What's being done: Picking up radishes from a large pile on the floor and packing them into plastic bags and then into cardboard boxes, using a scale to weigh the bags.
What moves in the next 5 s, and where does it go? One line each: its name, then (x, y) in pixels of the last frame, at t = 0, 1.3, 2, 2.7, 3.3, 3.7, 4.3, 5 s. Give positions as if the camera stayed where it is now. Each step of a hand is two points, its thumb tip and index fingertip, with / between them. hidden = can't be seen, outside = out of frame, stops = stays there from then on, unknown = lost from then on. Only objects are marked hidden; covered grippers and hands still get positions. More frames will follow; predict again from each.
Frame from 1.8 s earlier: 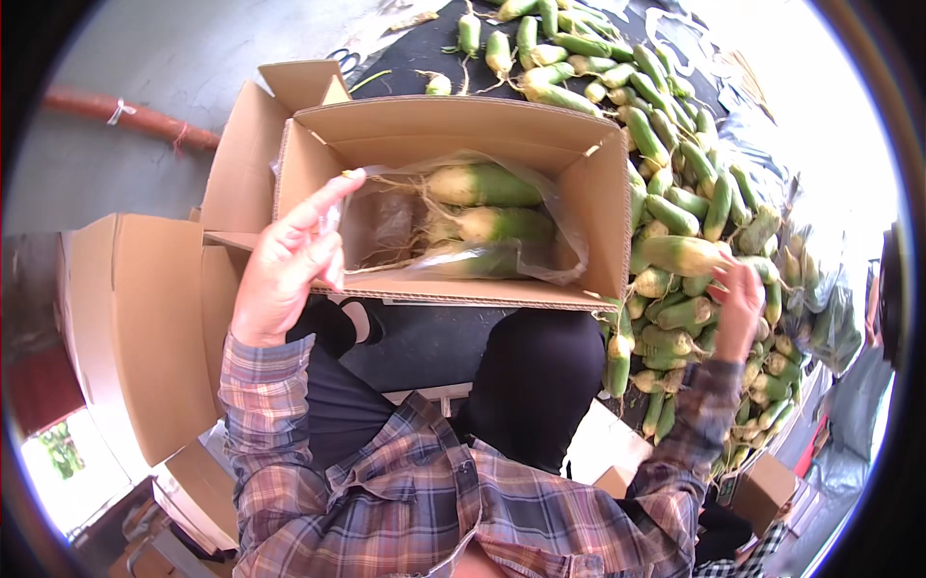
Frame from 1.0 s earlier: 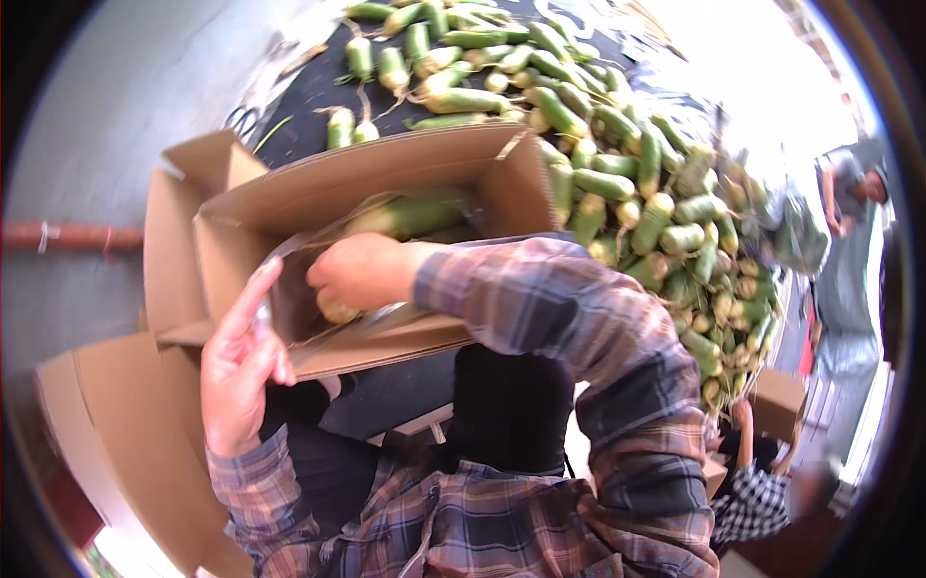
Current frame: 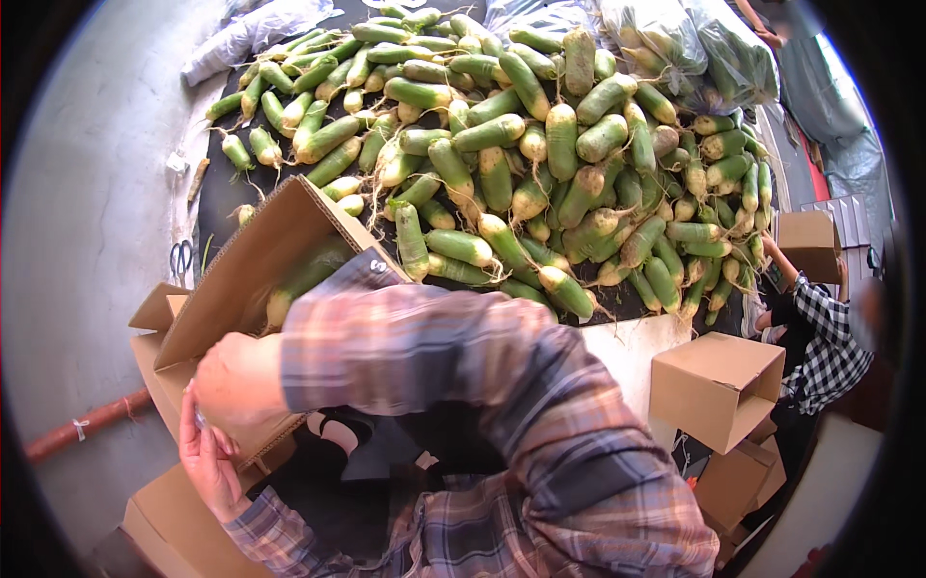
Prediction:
clear plastic bag: (297, 289) (308, 323) (263, 372) (267, 349) (310, 316) (314, 310) (265, 348) (255, 371)
green radish: (590, 234) (553, 254) (205, 370) (295, 367) (288, 337) stops
green radish: (583, 192) (583, 192) (583, 192) (583, 192) (583, 192) (583, 192) (516, 85) (163, 372)
left hand: (208, 426)/(190, 394) (197, 425)/(180, 390) (216, 424)/(195, 383) (220, 427)/(197, 384) (202, 420)/(185, 385) (196, 425)/(182, 395) (202, 414)/(189, 379) (222, 418)/(199, 373)
right hand: (238, 403)/(235, 394) (589, 214)/(583, 215) (172, 309)/(180, 313) (284, 353)/(278, 351) (521, 223)/(521, 217) (550, 101)/(561, 89) (550, 102)/(555, 104) (177, 149)/(184, 153)

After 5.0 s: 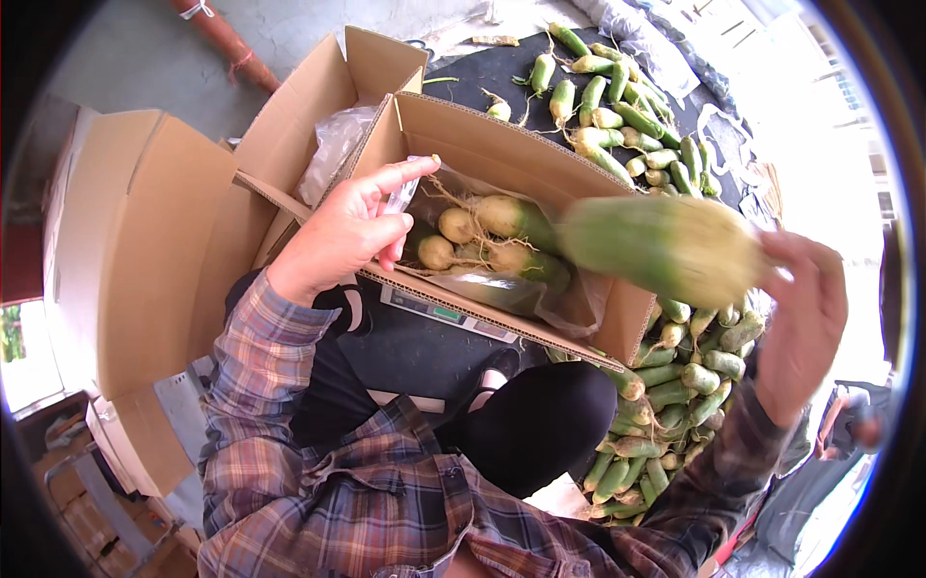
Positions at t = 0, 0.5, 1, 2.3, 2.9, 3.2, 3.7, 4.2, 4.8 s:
clear plastic bag: (495, 249) (468, 241) (478, 215) (534, 225) (501, 251) (487, 245) stops
green radish: (658, 249) (414, 209) (427, 204) stops
green radish: hidden hidden hidden hidden (669, 389) (669, 389) (669, 389) (663, 391) (608, 355)
left hand: (403, 224)/(430, 169) (391, 231)/(420, 170) (388, 236)/(415, 178) (377, 225)/(395, 174) (364, 187)/(384, 146) (352, 174)/(368, 136) (344, 168)/(356, 131) unknown
right hand: (785, 257)/(769, 239) (436, 212)/(433, 211) (440, 261)/(442, 258) (450, 220)/(448, 218) (597, 400)/(598, 400) (614, 412)/(613, 412) (657, 383)/(665, 400) (661, 382)/(657, 393) (593, 353)/(605, 368)

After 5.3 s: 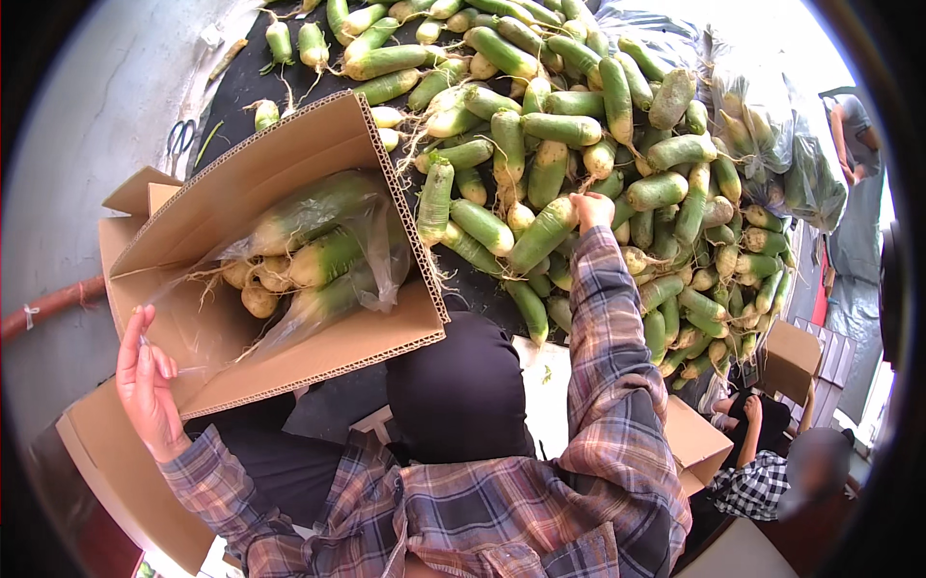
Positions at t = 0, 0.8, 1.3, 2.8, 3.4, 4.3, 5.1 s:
clear plastic bag: (301, 263) (233, 307) (218, 315) (217, 315) (240, 298) (218, 313) (230, 329)
green radish: (544, 234) (606, 195) (150, 359) (228, 343) stops
left hand: (144, 356)/(133, 317) (154, 360)/(140, 315) (176, 384)/(155, 332) (172, 373)/(157, 326) (198, 363)/(188, 334) (169, 361)/(163, 329) (171, 343)/(168, 311)
right hand: (563, 195)/(575, 194) (741, 204)/(739, 188) (189, 283)/(166, 279) (270, 284)/(263, 280) (248, 288)/(252, 282) (265, 295)/(272, 291) (262, 295)/(256, 281)

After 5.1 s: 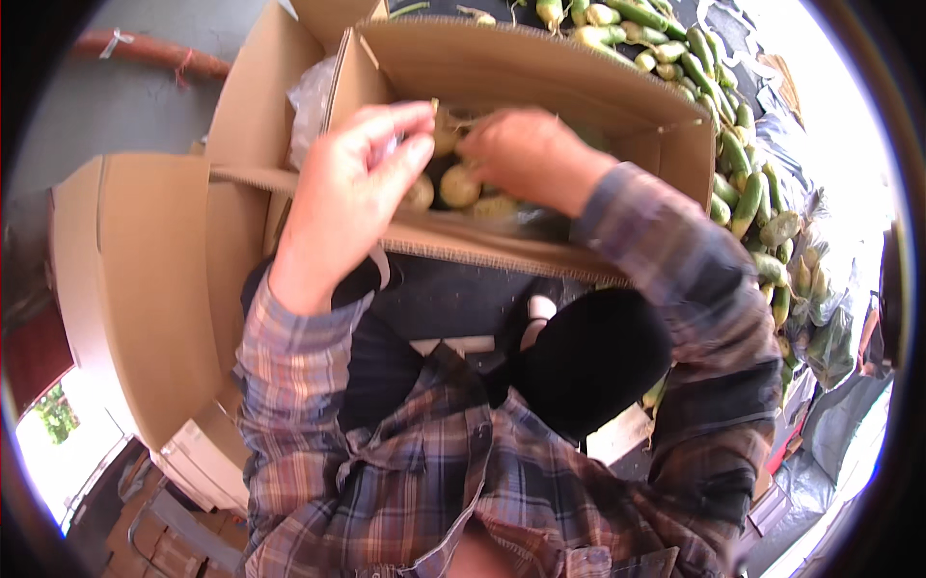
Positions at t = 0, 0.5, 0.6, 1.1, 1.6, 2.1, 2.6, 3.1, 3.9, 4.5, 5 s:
clear plastic bag: (489, 181) (505, 181) (505, 181) (515, 181) (510, 175) (522, 175) (514, 186) (533, 169) (549, 178) (493, 173) (494, 179)
left hand: (421, 145)/(429, 114) (421, 131)/(419, 98) (418, 131)/(414, 95) (426, 124)/(406, 65) (403, 134)/(389, 90) (409, 153)/(396, 162) (378, 141)/(397, 151) (473, 152)/(487, 153) (507, 158)/(499, 156) (443, 140)/(432, 136) (461, 138)/(444, 142)
right hand: (486, 173)/(481, 158) (712, 203)/(708, 168) (718, 219)/(716, 187) (716, 238)/(716, 211) (611, 210)/(635, 194) (651, 121)/(649, 120) (659, 180)/(644, 198) (507, 117)/(493, 140) (531, 92)/(486, 112) (517, 186)/(516, 185) (511, 155)/(523, 161)

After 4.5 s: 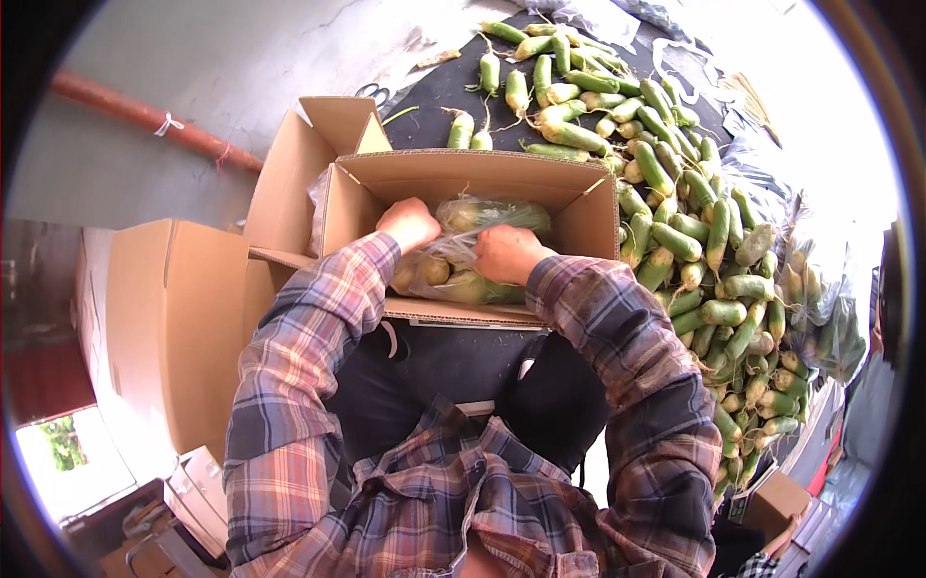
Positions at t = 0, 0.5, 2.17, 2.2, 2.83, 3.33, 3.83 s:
open cardboard box: (470, 236) (470, 236) (470, 236) (470, 236) (488, 234) (508, 239) (661, 384)
clear plastic bag: (466, 253) (467, 257) (476, 254) (477, 252) (510, 257) (518, 260) (677, 380)
green radish: (434, 270) (434, 270) hidden hidden (482, 276) (492, 276) (662, 384)
green radish: hidden hidden hidden hidden (426, 266) (431, 255) (625, 338)
left hand: (426, 230)/(419, 227) (437, 227)/(427, 231) (442, 218)/(443, 216) (439, 219)/(440, 217) (314, 192)/(296, 162) (328, 197)/(333, 185) (610, 295)/(616, 277)
right hand: (484, 261)/(486, 260) (480, 236)/(492, 239) (467, 271)/(465, 270) (466, 272)/(462, 269) (596, 205)/(622, 227) (629, 255)/(625, 256) (721, 472)/(710, 478)

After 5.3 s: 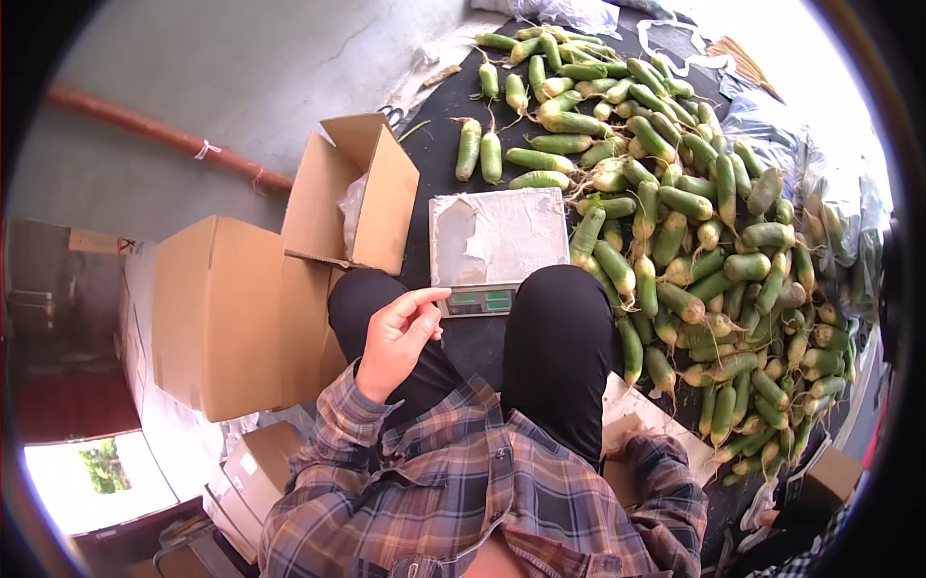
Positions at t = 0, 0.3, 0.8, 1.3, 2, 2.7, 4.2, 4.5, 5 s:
open cardboard box: (229, 315) (229, 315) (229, 315) (229, 315) (207, 330) (357, 118) (524, 212) (535, 227) (541, 215)
clear plastic bag: hidden hidden (346, 213) (346, 213) (346, 213) (346, 213) (346, 213) (364, 192) (329, 174)
left hand: (440, 312)/(451, 291) (454, 310)/(467, 293) (424, 302)/(430, 284) (196, 287)/(185, 275) (165, 248)/(155, 248) (470, 216)/(441, 208) (338, 201)/(337, 190) (362, 186)/(365, 169) (322, 182)/(328, 192)
right hand: (609, 462)/(625, 444) (606, 476)/(623, 460) (608, 448)/(617, 437) (645, 398)/(644, 394) (696, 227)/(689, 219) (674, 149)/(570, 116) (634, 181)/(630, 172) (641, 182)/(637, 176) (650, 167)/(649, 155)

